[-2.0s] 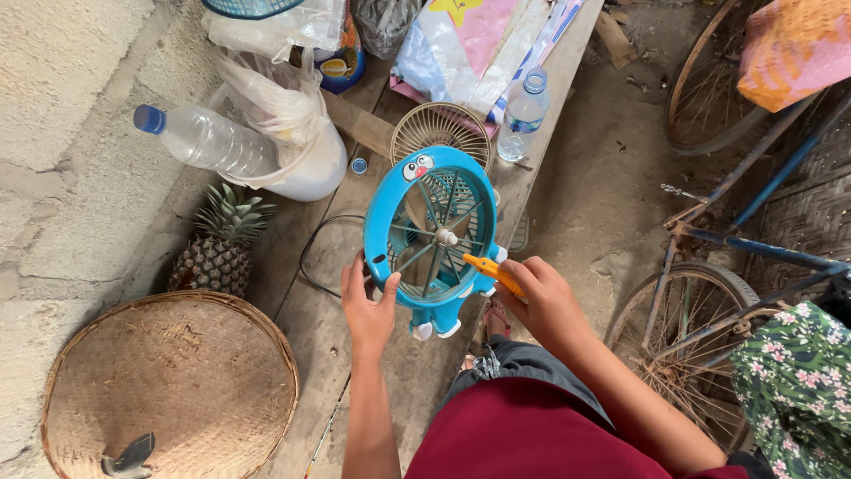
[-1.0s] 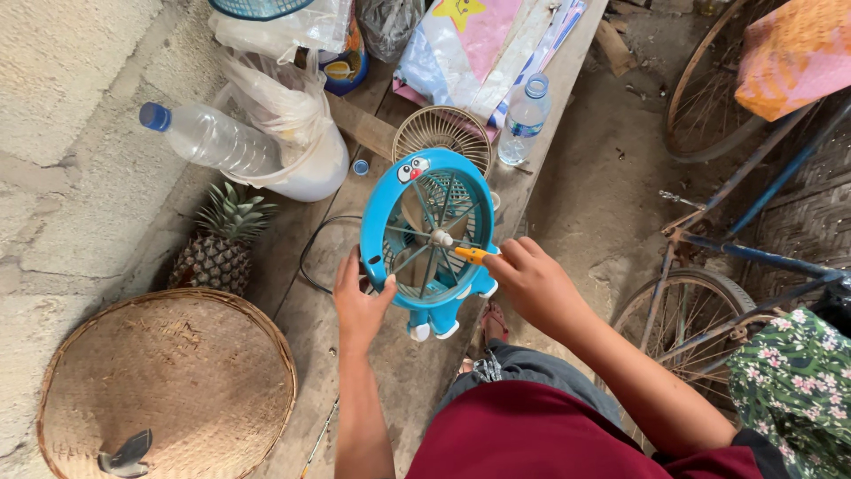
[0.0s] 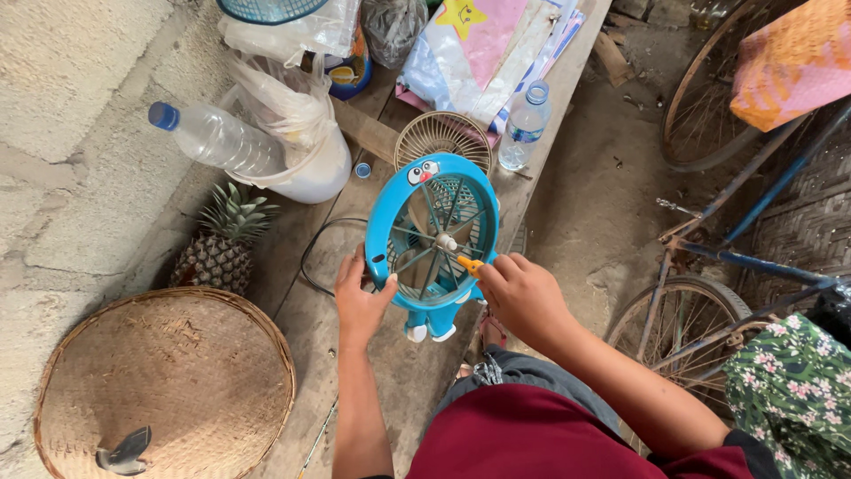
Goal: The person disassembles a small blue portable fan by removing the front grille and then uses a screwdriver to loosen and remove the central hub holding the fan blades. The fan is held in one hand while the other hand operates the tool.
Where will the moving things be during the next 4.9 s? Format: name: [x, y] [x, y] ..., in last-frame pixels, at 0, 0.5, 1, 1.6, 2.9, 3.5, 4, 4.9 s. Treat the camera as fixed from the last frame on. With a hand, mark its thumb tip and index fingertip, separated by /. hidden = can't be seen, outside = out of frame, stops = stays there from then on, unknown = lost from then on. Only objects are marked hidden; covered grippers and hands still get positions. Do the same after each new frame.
left hand: [394, 277]/[372, 241] [388, 281]/[367, 247] [390, 279]/[367, 244] [391, 279]/[368, 244] [391, 281]/[370, 247] [392, 281]/[368, 245] [390, 281]/[367, 247] [375, 268]/[357, 246]

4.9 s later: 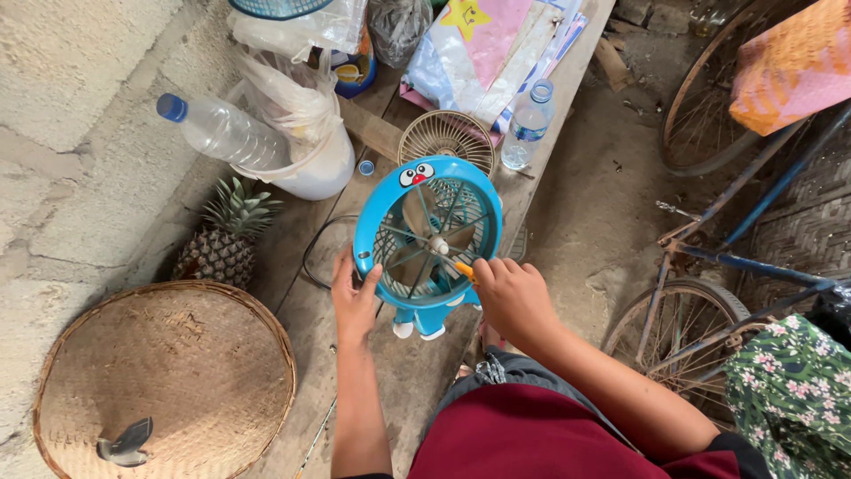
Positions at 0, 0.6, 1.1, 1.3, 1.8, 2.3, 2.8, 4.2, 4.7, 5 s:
small blue cartoon fan: [428, 238] [420, 213] [428, 228] [425, 229] [424, 235] [422, 231] [416, 220] stops
orange-handled screwdriver: [467, 271] [460, 251] [462, 274] [466, 284] [463, 294] [462, 289] [456, 271] stops
left hand: [380, 264]/[362, 242] [383, 254]/[357, 230] [387, 275]/[363, 243] [390, 266]/[364, 247] [374, 280]/[364, 262] [381, 270]/[364, 258] [377, 259]/[358, 246] [386, 292]/[350, 289] [415, 258]/[427, 250] [414, 255]/[431, 247]
right hand: [475, 288]/[479, 275] [468, 270]/[475, 258] [469, 290]/[478, 279] [472, 300]/[480, 285] [465, 309]/[475, 291] [465, 304]/[472, 283] [453, 282]/[464, 277] [458, 273]/[459, 273] [451, 285]/[459, 274] [452, 282]/[464, 273]

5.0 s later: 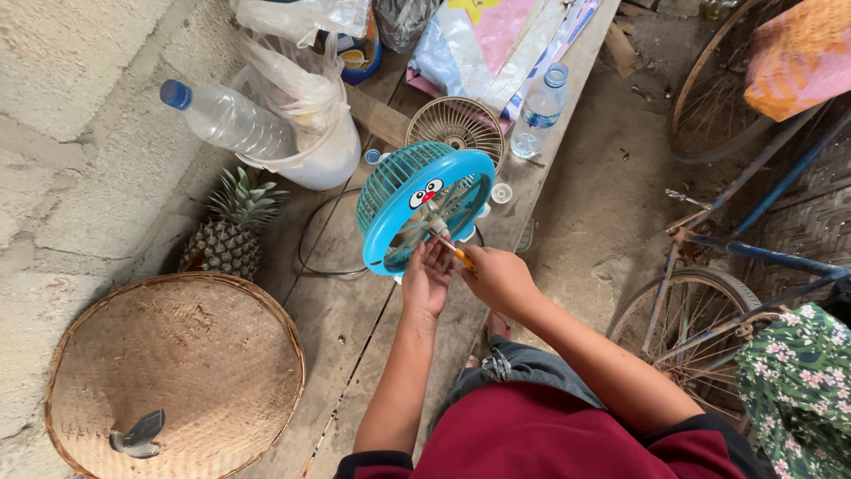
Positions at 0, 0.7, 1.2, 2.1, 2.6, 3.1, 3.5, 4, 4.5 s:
left hand: [420, 245]/[437, 237] [419, 244]/[425, 232] [420, 246]/[428, 232] [421, 242]/[420, 235] [420, 238]/[420, 236] [423, 235]/[422, 240] [423, 236]/[423, 240] [424, 235]/[423, 239] [426, 231]/[427, 234]
right hand: [459, 271]/[471, 263] [467, 268]/[468, 257] [464, 276]/[464, 251] stops

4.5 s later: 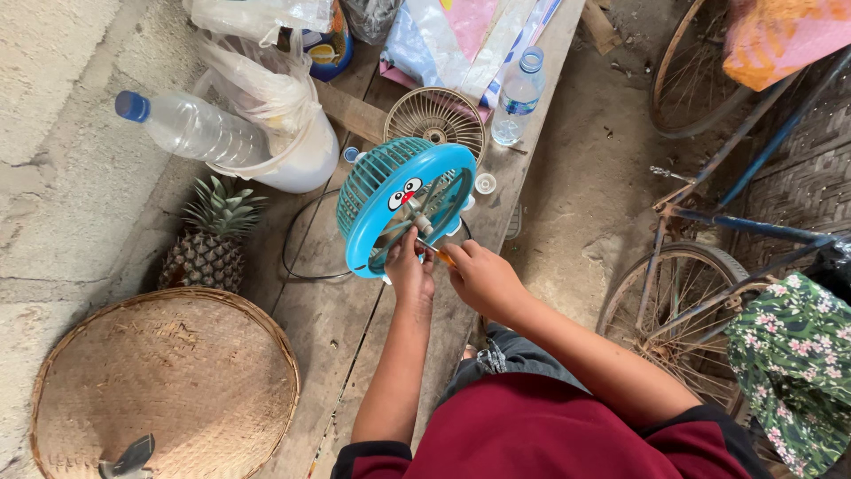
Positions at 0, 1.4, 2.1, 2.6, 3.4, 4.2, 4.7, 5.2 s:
right hand: [451, 271]/[444, 248] [451, 272]/[448, 249] [452, 277]/[447, 248] [449, 275]/[446, 246] [460, 273]/[446, 244] [459, 280]/[445, 247] [459, 277]/[442, 252] [473, 272]/[450, 248]

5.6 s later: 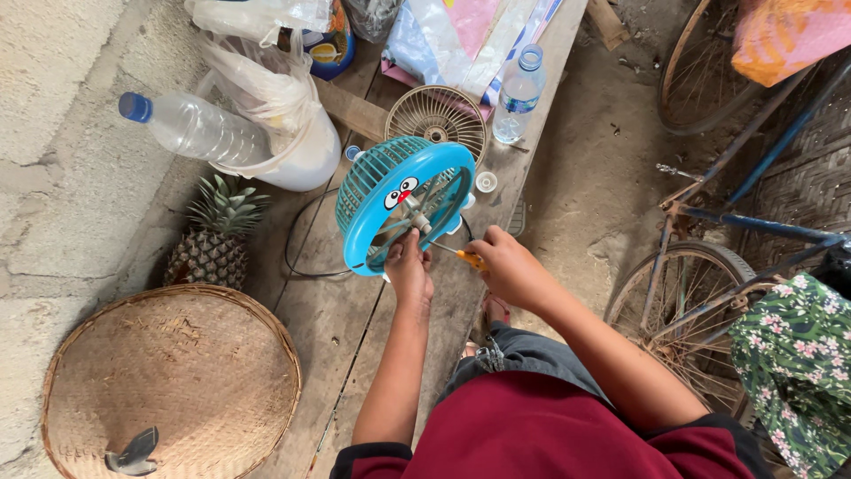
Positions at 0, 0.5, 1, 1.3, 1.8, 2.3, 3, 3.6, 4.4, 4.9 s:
orange-handled screwdriver: [469, 258] [500, 233] [533, 218] [519, 189] [512, 185] [522, 202] [467, 243] stops
small metal screw: hidden [469, 243] [506, 214] [500, 189] [494, 185] hidden hidden hidden hidden hidden
left hand: [413, 233]/[413, 234] [467, 247]/[464, 245] [494, 239]/[489, 230] [489, 240]/[483, 230] [484, 236]/[479, 226] [461, 244]/[457, 236] [407, 244]/[408, 247] [408, 233]/[403, 233] [400, 235]/[403, 247] [398, 235]/[402, 246]
right hand: [484, 277]/[468, 251] [475, 247]/[474, 240] [510, 213]/[511, 213] [502, 190]/[504, 190] [498, 188]/[502, 186] [512, 190]/[507, 185] [472, 263]/[462, 233] [467, 264]/[459, 234] stops

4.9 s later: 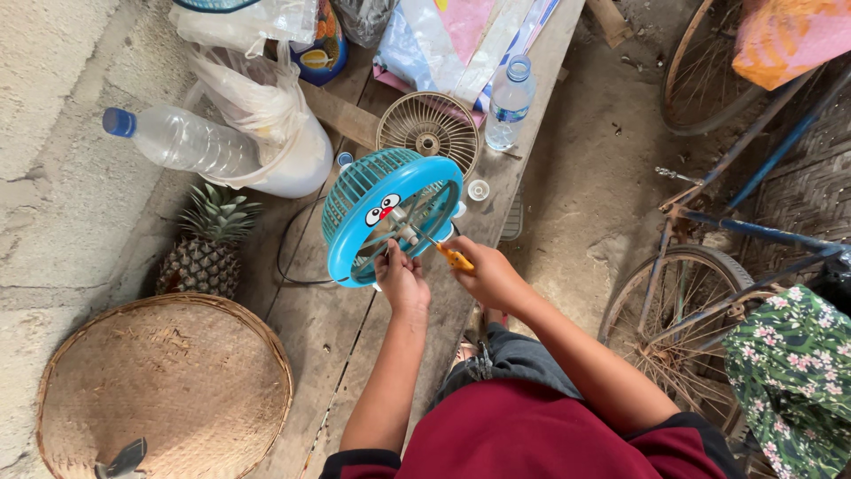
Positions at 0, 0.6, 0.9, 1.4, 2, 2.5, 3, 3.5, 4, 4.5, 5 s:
right hand: [452, 273]/[444, 246] [458, 268]/[440, 242] [459, 263]/[444, 239] [444, 258]/[436, 258] [445, 267]/[454, 261] [440, 268]/[445, 255] [441, 261]/[451, 264] [446, 261]/[461, 256] [438, 268]/[457, 251] [442, 262]/[451, 267] [444, 262]/[461, 262]

